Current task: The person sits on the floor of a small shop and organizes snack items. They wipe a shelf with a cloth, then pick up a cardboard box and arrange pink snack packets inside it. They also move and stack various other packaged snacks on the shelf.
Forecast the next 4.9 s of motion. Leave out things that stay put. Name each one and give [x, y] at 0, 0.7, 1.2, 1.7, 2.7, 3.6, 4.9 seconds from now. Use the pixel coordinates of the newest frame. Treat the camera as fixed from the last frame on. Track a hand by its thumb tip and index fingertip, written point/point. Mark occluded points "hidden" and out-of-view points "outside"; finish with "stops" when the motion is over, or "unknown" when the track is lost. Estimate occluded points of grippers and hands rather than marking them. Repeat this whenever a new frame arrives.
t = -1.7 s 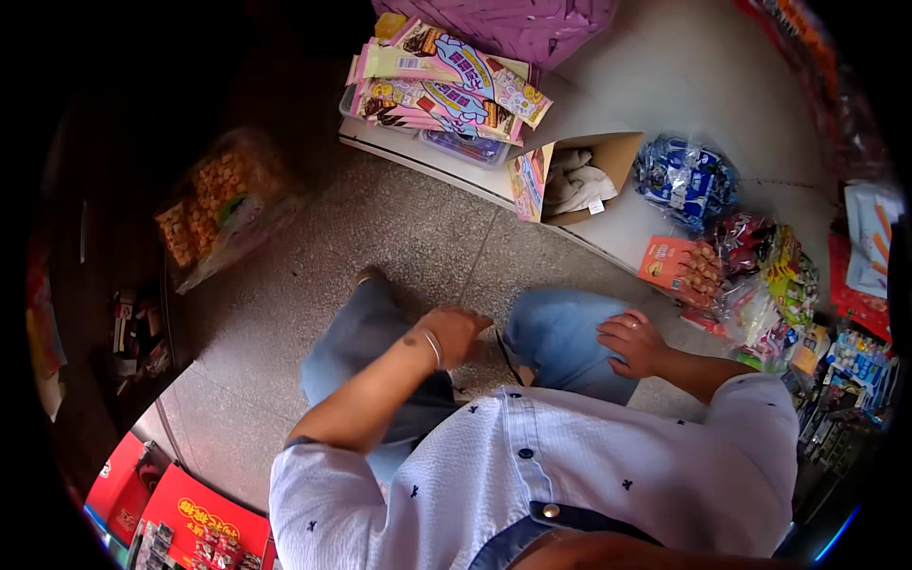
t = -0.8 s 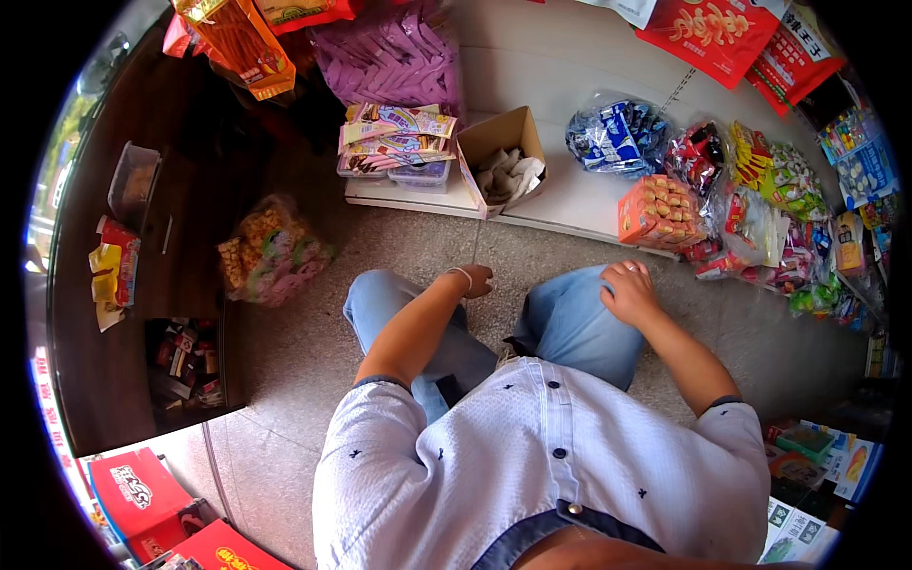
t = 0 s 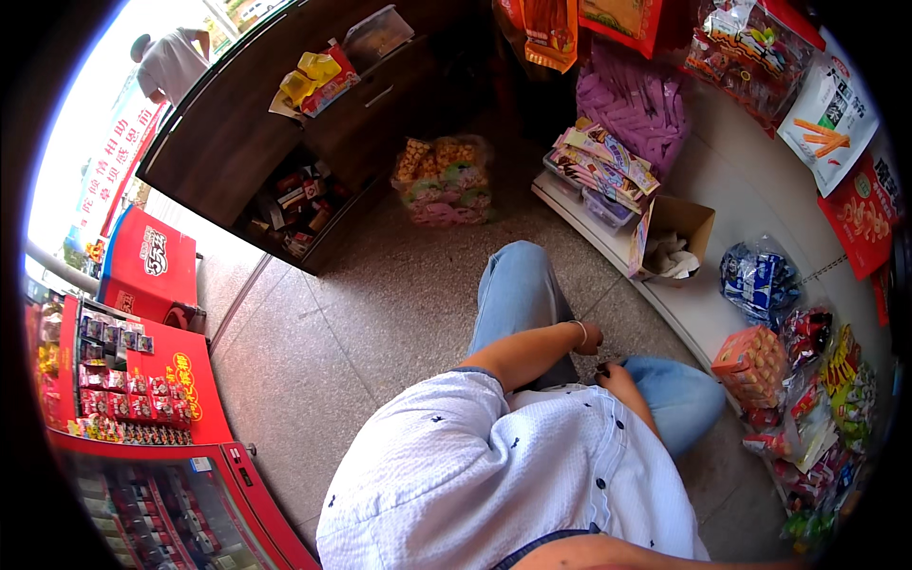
left hand: [594, 353]/[595, 347] [588, 358]/[587, 353] [596, 307]/[598, 305] [587, 324]/[591, 321] [583, 334]/[590, 330] [569, 342]/[574, 334] [643, 321]/[646, 314]
right hand: [596, 376]/[600, 367] [647, 360]/[650, 348] unknown

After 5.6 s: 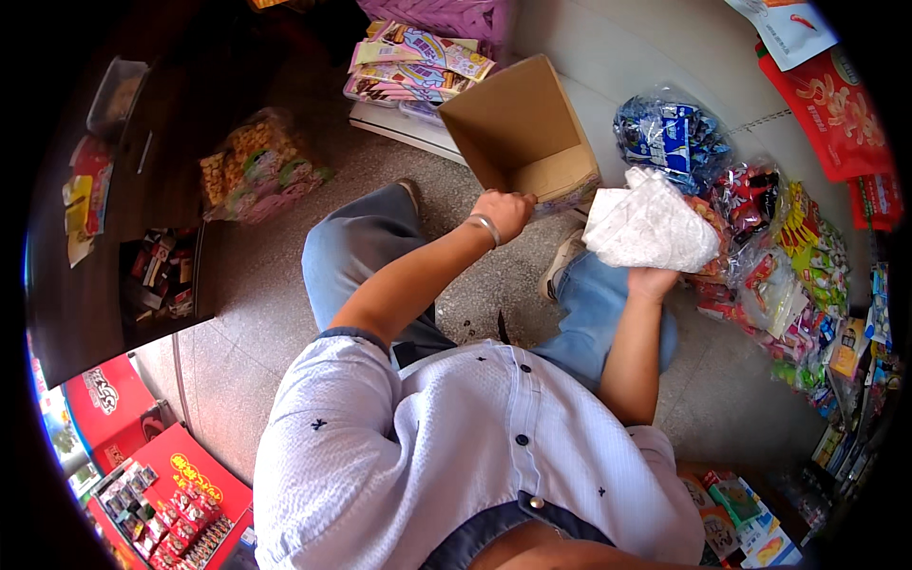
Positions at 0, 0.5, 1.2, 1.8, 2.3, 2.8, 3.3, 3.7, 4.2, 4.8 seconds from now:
cardboard snack display box: [522, 135] [408, 179] [411, 173] [448, 166] [460, 136] [490, 150] [496, 149] [464, 142] [456, 138] [453, 131]
white cloth: [648, 225] [554, 234] [560, 247] [543, 86] [577, 99] [608, 188] [594, 147] [580, 115] [547, 128] [506, 145]
left hand: [524, 210]/[520, 206] [343, 218]/[364, 208] [329, 194]/[355, 191] [447, 243]/[429, 236] [444, 225]/[433, 214] [468, 238]/[460, 226] [468, 234]/[460, 223] [452, 238]/[447, 222] [450, 241]/[444, 225] [455, 233]/[445, 218]
right hand: [685, 237]/[669, 206] [534, 242]/[553, 206] [549, 212]/[556, 198] [557, 103]/[568, 61] [543, 94]/[557, 76] [616, 201]/[625, 186] [529, 244]/[525, 236] [581, 102]/[591, 93] [515, 226]/[506, 225] [492, 160]/[486, 156]

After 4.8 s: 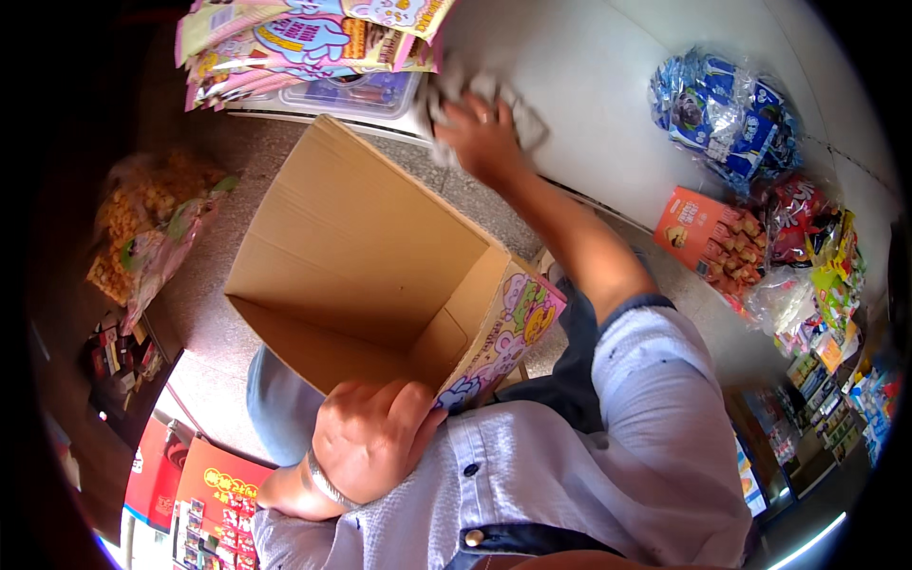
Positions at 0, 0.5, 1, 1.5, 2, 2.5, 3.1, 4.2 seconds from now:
cardboard snack display box: [392, 278] [401, 265] [412, 306] [556, 292] [538, 331] [499, 425] [469, 333] [516, 381]
white cloth: [487, 111] [631, 31] [564, 207] [654, 330] [684, 355] [581, 353] [680, 425] [671, 330]
left hand: [435, 415]/[417, 409] [441, 420]/[423, 410] [456, 395]/[437, 392] [504, 371]/[514, 360] [469, 299]/[487, 290] [499, 427]/[522, 404] [446, 314]/[473, 287] [435, 428]/[487, 402]
right hand: [464, 128]/[453, 119] [617, 31]/[610, 7] [562, 203]/[539, 184] [655, 331]/[653, 289] [708, 372]/[711, 339] [606, 369]/[605, 343] [678, 441]/[724, 411] [660, 351]/[665, 312]

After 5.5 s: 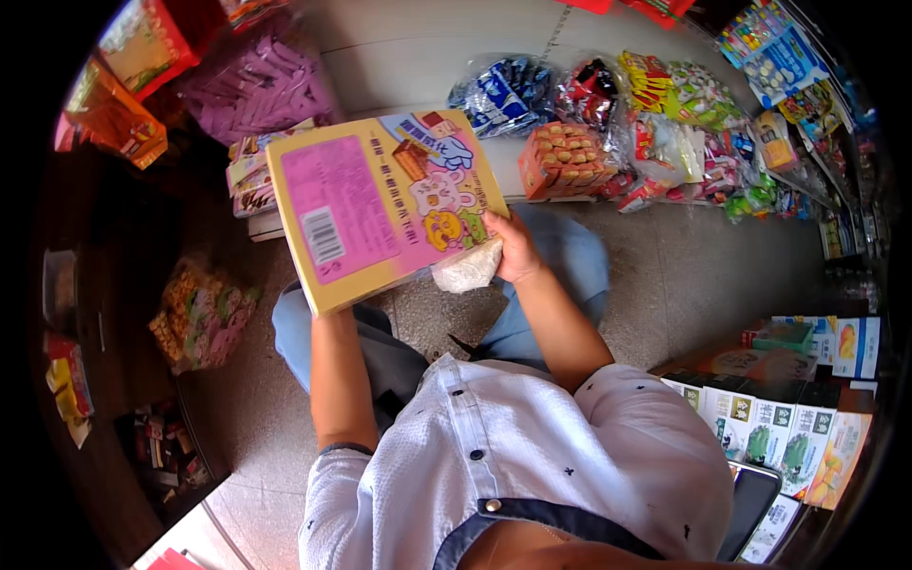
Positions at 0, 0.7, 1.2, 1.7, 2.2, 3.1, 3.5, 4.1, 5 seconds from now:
cardboard snack display box: [385, 207] [426, 219] [467, 224] [461, 230] [384, 237] [340, 227] [329, 242] [331, 241] [393, 225]
white cloth: [467, 266] [469, 245] [499, 241] [389, 260] [455, 112] hidden hidden hidden hidden
pink wafer packet: [259, 144] [259, 144] [259, 144] [259, 144] [259, 144] [259, 144] [259, 144] [279, 150] [297, 220]
left hand: [307, 227]/[325, 201] [401, 246]/[408, 244] [432, 263]/[432, 249] [411, 270]/[412, 249] [350, 212]/[348, 203] [270, 205]/[278, 193] [271, 217]/[282, 214] [271, 201]/[286, 211] [291, 176]/[314, 174]
right hand: [488, 213]/[469, 196] [437, 305]/[428, 265] [453, 206]/[462, 183] [397, 253]/[372, 236] [447, 172]/[444, 128] [360, 122]/[350, 142] [315, 139]/[309, 119] [325, 151]/[320, 131] [334, 186]/[338, 182]

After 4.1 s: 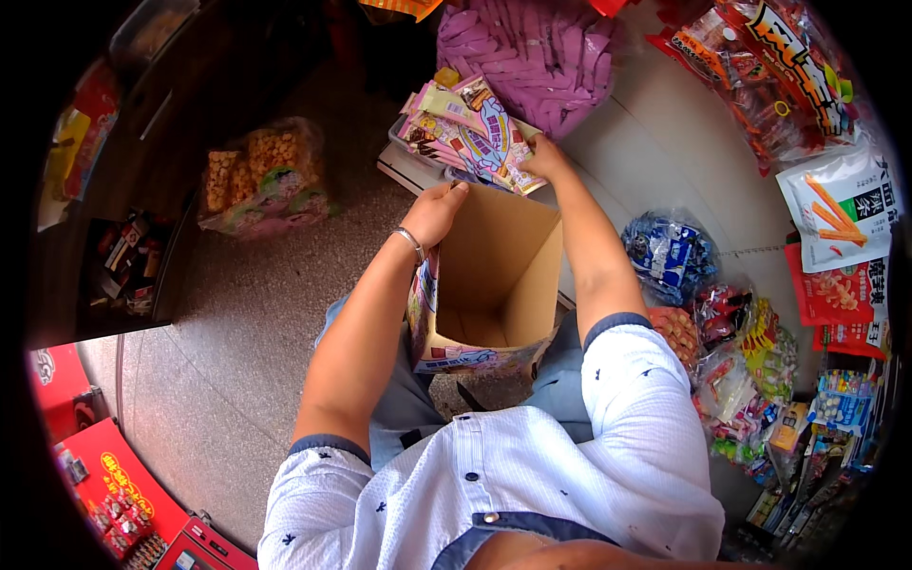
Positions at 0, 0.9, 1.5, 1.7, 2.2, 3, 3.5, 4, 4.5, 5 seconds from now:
cardboard snack display box: [487, 281] [549, 319] [493, 292] [479, 289] [489, 291] [493, 315] [481, 307] [471, 318] [470, 310] [471, 310]
pink wafer packet: [496, 131] [522, 274] [446, 253] [429, 248] [441, 250] [426, 268] [420, 256] stops
pink wafer packet: [453, 108] [453, 108] [453, 108] [458, 112] [503, 129] [414, 331] [416, 312] [462, 268] [470, 248] [463, 256]
pink wafer packet: hidden hidden hidden hidden hidden hidden hidden hidden [486, 120] [512, 93]
left hand: [465, 186]/[466, 206] [509, 188]/[523, 205] [459, 189]/[468, 197] [436, 191]/[445, 198] [448, 190]/[457, 200] [441, 185]/[458, 194] [424, 177]/[439, 186] [427, 184]/[437, 191] stops
right hand: [520, 165]/[528, 141] [549, 255]/[551, 251] [542, 140]/[543, 123] [500, 138]/[501, 109] [534, 122]/[537, 118] [601, 147]/[588, 151] [499, 154]/[505, 123] [514, 130]/[513, 121] [492, 148]/[507, 117] [530, 134]/[552, 108]

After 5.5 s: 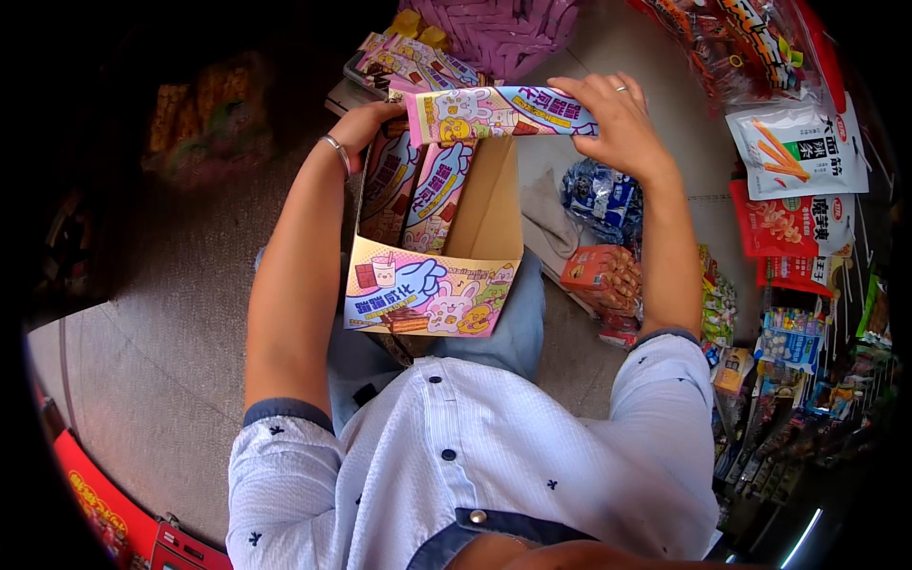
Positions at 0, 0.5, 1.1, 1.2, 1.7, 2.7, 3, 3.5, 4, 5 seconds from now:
cardboard snack display box: [435, 239] [439, 239] [439, 241] [439, 242] [440, 237] [437, 239] [434, 235] [420, 246] [416, 244] [421, 255]
pink wafer packet: [389, 174] [400, 167] [399, 170] [400, 172] [401, 169] [405, 171] [406, 168] [386, 184] [386, 188] [383, 206]
pink wafer packet: [502, 113] [485, 187] [476, 192] [482, 192] [486, 185] [485, 185] [481, 185] [454, 201] [452, 207] [461, 206]
pink wafer packet: [435, 61] [435, 61] [435, 61] [435, 61] [435, 61] [435, 61] [435, 61] [460, 70] [459, 66] [491, 109]
left hand: [406, 103]/[414, 114] [415, 103]/[421, 112] [420, 103]/[427, 113] [419, 104]/[426, 115] [421, 101]/[428, 108] [423, 105]/[426, 116] [427, 106]/[429, 118] [384, 136]/[382, 144] [391, 135]/[387, 142] [392, 124]/[395, 123]
right hand: [584, 126]/[557, 84] [542, 116]/[537, 69] [478, 132]/[476, 111] [490, 130]/[483, 106] [500, 124]/[495, 98] [449, 278]/[444, 270] [432, 280]/[424, 268] [495, 95]/[498, 93] [516, 83]/[513, 85] [595, 86]/[586, 83]

